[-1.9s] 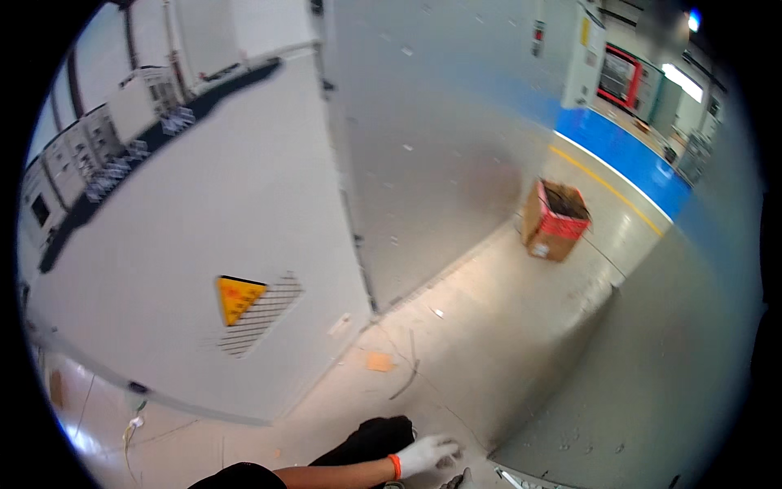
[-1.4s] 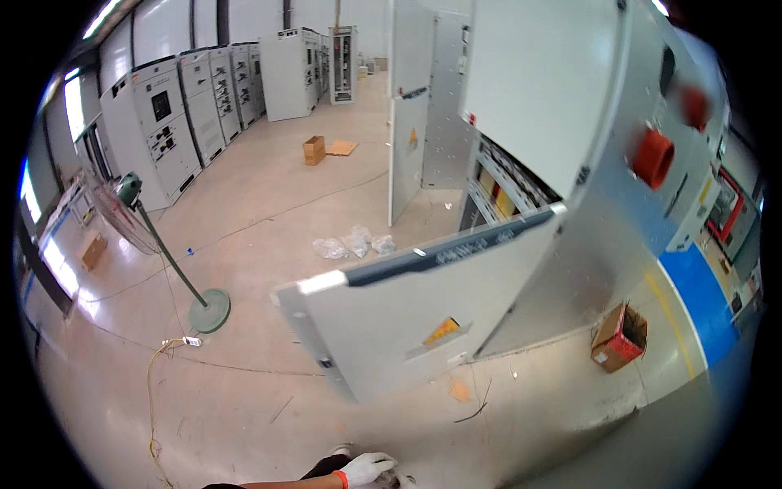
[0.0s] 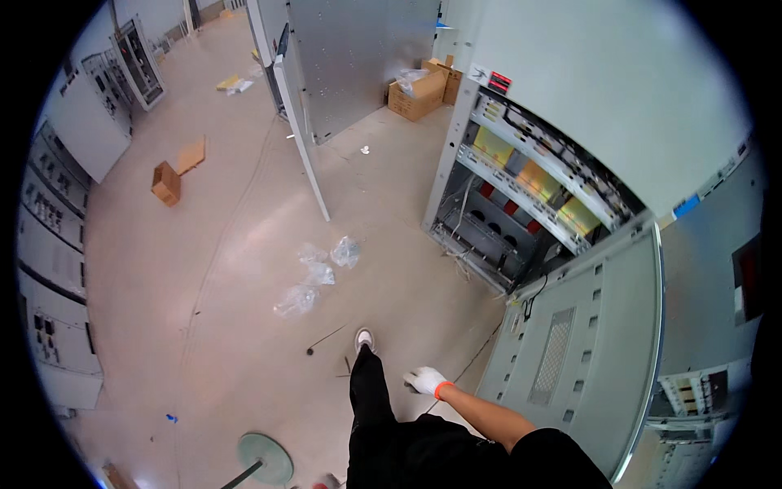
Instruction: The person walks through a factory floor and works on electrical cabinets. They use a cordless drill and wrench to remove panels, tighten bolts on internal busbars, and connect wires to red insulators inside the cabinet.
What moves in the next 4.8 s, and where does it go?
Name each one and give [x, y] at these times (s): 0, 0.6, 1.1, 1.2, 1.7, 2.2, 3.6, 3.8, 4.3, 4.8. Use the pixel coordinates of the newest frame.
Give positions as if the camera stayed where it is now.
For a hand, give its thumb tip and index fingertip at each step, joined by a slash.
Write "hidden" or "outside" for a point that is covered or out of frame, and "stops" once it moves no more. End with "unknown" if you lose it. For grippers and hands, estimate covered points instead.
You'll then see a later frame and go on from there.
left hand: [318, 444]/[321, 446] [414, 226]/[416, 230] [345, 224]/[342, 219] [337, 219]/[331, 215] [393, 253]/[392, 252] stops
right hand: [403, 376]/[408, 382] [443, 285]/[446, 292] [437, 241]/[441, 241] [439, 242]/[445, 242] [451, 258]/[460, 256] [453, 248]/[460, 249] [442, 240]/[446, 237] stops

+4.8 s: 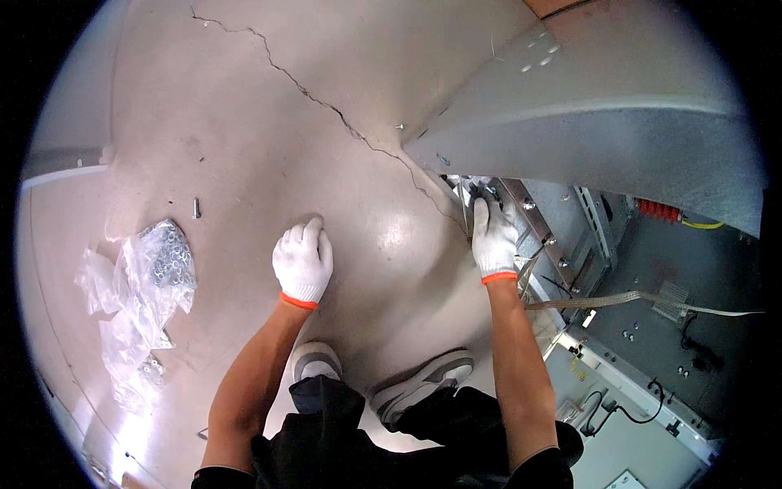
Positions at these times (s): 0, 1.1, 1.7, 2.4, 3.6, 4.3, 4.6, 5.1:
small silver bolt: hidden [370, 301] [417, 245] hidden [383, 137] [385, 148] [390, 144] [396, 150]
left hand: [318, 232]/[319, 222] [379, 280]/[381, 297] [414, 251]/[415, 269] [395, 165]/[402, 162] [377, 140]/[373, 146] [379, 142]/[381, 162] [386, 148]/[380, 164] [395, 154]/[393, 180]
right hand: [482, 202]/[487, 191] [484, 189]/[492, 189] [417, 270]/[433, 248] [425, 314]/[437, 305] [416, 307]/[428, 287] stops

